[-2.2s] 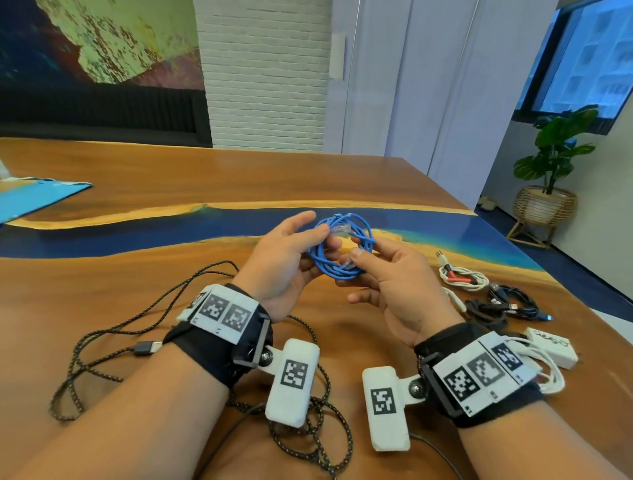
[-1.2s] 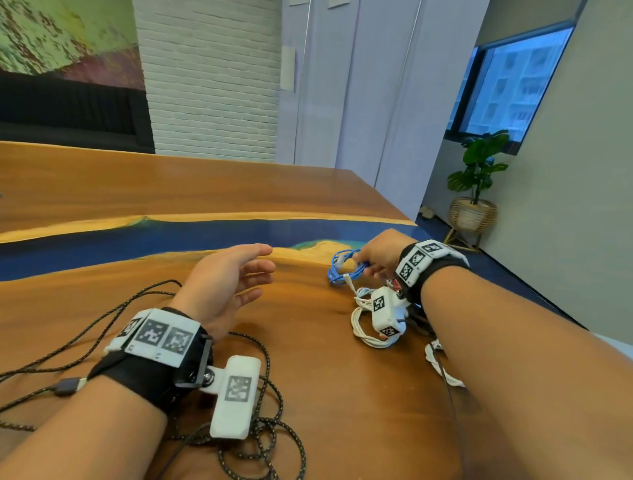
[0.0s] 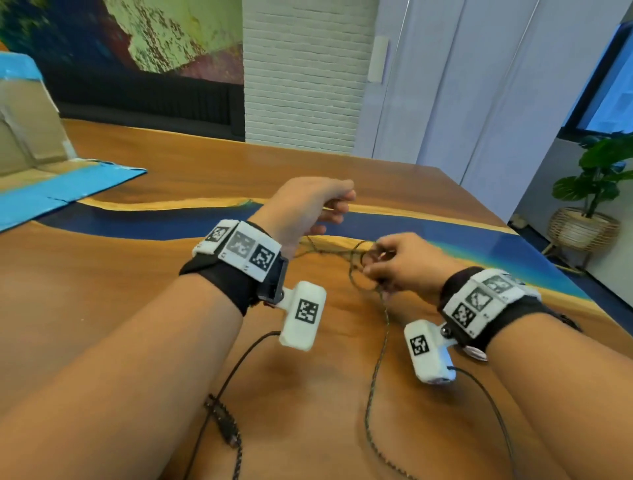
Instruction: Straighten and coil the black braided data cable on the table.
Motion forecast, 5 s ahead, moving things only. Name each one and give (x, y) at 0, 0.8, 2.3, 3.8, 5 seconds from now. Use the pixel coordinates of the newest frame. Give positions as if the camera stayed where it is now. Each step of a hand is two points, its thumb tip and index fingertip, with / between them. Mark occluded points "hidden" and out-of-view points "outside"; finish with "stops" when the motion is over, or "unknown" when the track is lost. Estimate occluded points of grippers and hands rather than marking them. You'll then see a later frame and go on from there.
black braided data cable: (358, 262) (312, 240) (321, 260) (317, 239) (306, 249)
left hand: (346, 182)/(352, 202) (284, 205)/(283, 205) (294, 233)/(306, 237) (253, 177)/(257, 176) (251, 166)/(267, 185)
right hand: (368, 274)/(371, 270) (366, 245)/(359, 240) (382, 235)/(374, 244) (322, 256)/(313, 263) (372, 246)/(369, 234)

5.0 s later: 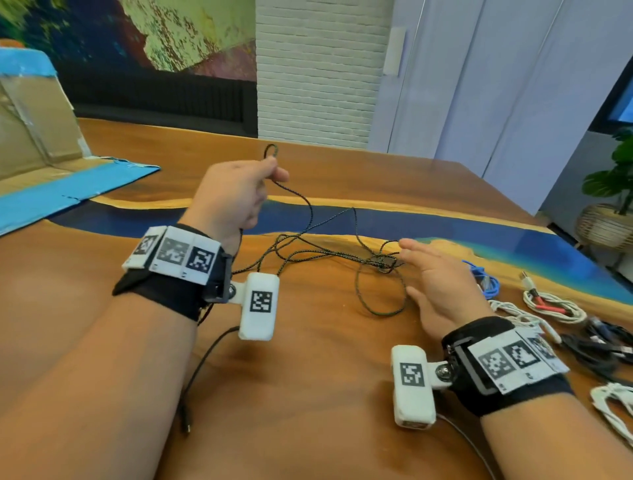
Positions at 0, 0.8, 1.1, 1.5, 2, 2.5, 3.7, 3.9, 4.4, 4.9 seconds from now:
black braided data cable: (331, 253) (337, 255) (340, 249) (360, 272) (337, 248) (333, 251) (335, 259) (339, 259) (327, 240) (333, 239)
left hand: (270, 160)/(287, 181) (314, 196)/(321, 204) (325, 202)/(328, 206) (361, 265)/(369, 266) (316, 198)/(332, 214) (322, 196)/(338, 209) (349, 232)/(349, 249) (357, 233)/(360, 246) (321, 212)/(314, 232) (317, 202)/(324, 202)
right hand: (402, 249)/(397, 235) (372, 262)/(367, 261) (374, 259)/(357, 261) (380, 247)/(367, 252) (392, 239)/(382, 237) (371, 253)/(363, 267) (390, 242)/(402, 243) (363, 251)/(361, 264) (419, 227)/(416, 215) (432, 217)/(434, 206)

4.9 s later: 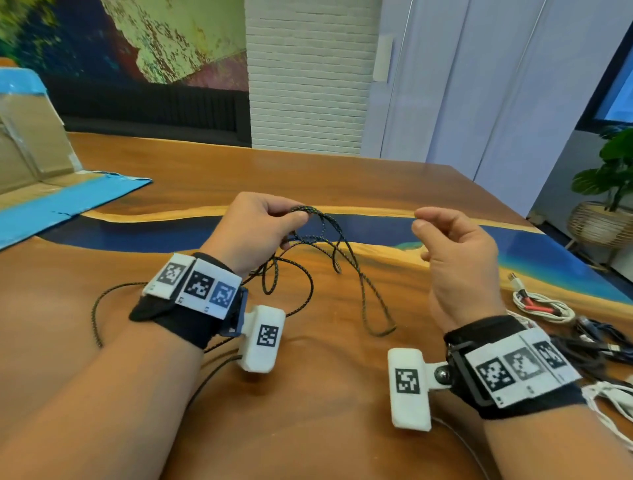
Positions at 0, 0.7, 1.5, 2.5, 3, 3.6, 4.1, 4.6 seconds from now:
black braided data cable: (321, 247) (314, 239) (320, 255) (339, 261) (335, 259) (337, 264) (314, 249) (324, 254)
left hand: (304, 211)/(311, 212) (287, 203)/(296, 209) (292, 218)/(302, 227) (307, 218)/(317, 224) (309, 214)/(319, 216) (316, 230)/(325, 243) (277, 204)/(290, 211) (259, 172)/(279, 178)
right hand: (417, 223)/(418, 213) (443, 231)/(444, 224) (489, 216)/(484, 198) (405, 232)/(394, 241) (393, 233)/(390, 201) (400, 229)/(398, 238) (484, 221)/(476, 229) (350, 260)/(370, 227)

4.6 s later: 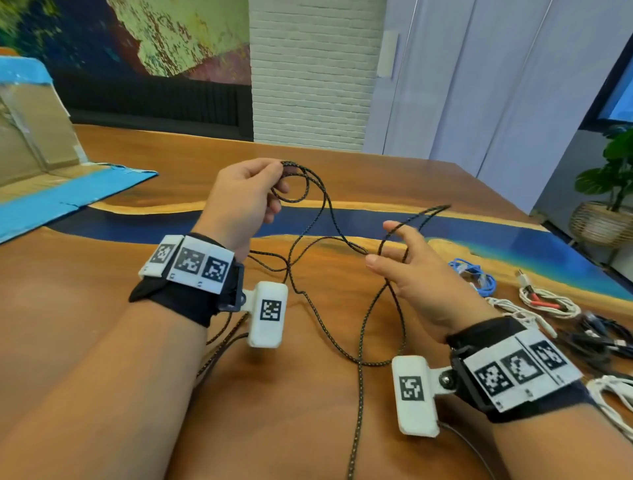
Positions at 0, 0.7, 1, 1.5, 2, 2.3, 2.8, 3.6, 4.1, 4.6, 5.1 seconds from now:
black braided data cable: (336, 247) (358, 278) (356, 277) (356, 276) (345, 272) (319, 292) (313, 278) (356, 281) (336, 270) (360, 276) (353, 278)
left hand: (273, 165)/(293, 171) (331, 207)/(342, 228) (304, 191)/(314, 212) (312, 179)/(328, 199) (265, 177)/(250, 195) (307, 186)/(312, 207) (281, 189)/(269, 208) (333, 202)/(297, 231) (315, 209)/(326, 226) (336, 254)/(348, 248) (346, 226)/(341, 248)
right hand: (362, 253)/(381, 221) (365, 241)/(357, 242) (425, 217)/(407, 223) (391, 260)/(377, 229) (471, 203)/(450, 208) (400, 238)/(396, 189) (486, 189)/(470, 201) (438, 203)/(430, 209) (425, 249)/(407, 229) (393, 224)/(380, 237) (368, 247)/(367, 254)

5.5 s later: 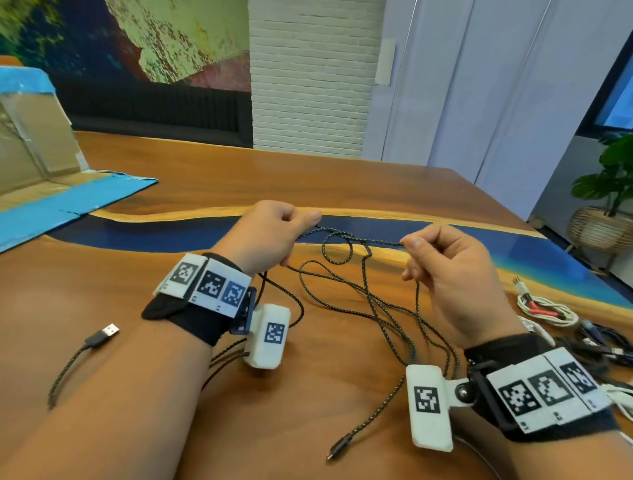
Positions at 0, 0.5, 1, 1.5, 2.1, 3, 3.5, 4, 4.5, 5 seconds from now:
black braided data cable: (361, 282) (334, 288) (337, 296) (346, 283) (331, 267) (337, 281) (331, 279) (326, 263) (335, 268) (330, 258)
left hand: (318, 206)/(294, 239) (318, 223)/(312, 240) (313, 208)/(301, 236) (354, 227)/(338, 256) (281, 223)/(297, 214) (352, 238)/(347, 262) (333, 235)/(324, 254) (306, 196)/(308, 215) (334, 203)/(337, 233) (243, 162)/(234, 197)
right hand: (406, 239)/(404, 249) (415, 259)/(401, 252) (411, 223)/(400, 250) (342, 278)/(341, 266) (477, 214)/(469, 215) (372, 254)/(371, 210) (451, 204)/(433, 231) (470, 229)/(446, 218) (356, 250)/(343, 252) (485, 222)/(466, 234)

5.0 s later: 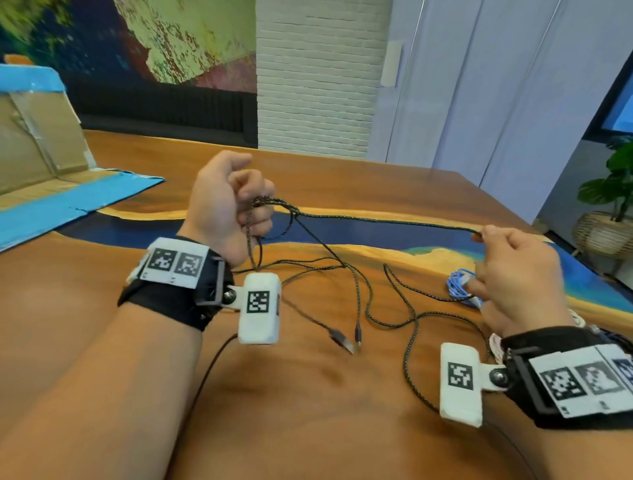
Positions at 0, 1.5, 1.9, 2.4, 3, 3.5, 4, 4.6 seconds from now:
black braided data cable: (336, 257) (343, 257) (350, 260) (349, 274) (382, 295) (344, 274) (372, 302) (328, 288)
left hand: (252, 160)/(243, 196) (309, 226)/(319, 220) (343, 231)/(345, 222) (272, 185)/(288, 194) (360, 223)/(352, 254) (341, 207)/(364, 200) (357, 251)/(368, 285) (332, 215)/(347, 206)
right hand: (492, 224)/(474, 236) (454, 235)/(435, 224) (351, 271)/(348, 256) (447, 233)/(426, 233) (409, 241)/(401, 239) (349, 288)/(342, 314) (396, 262)/(378, 251) (341, 303)/(325, 320)

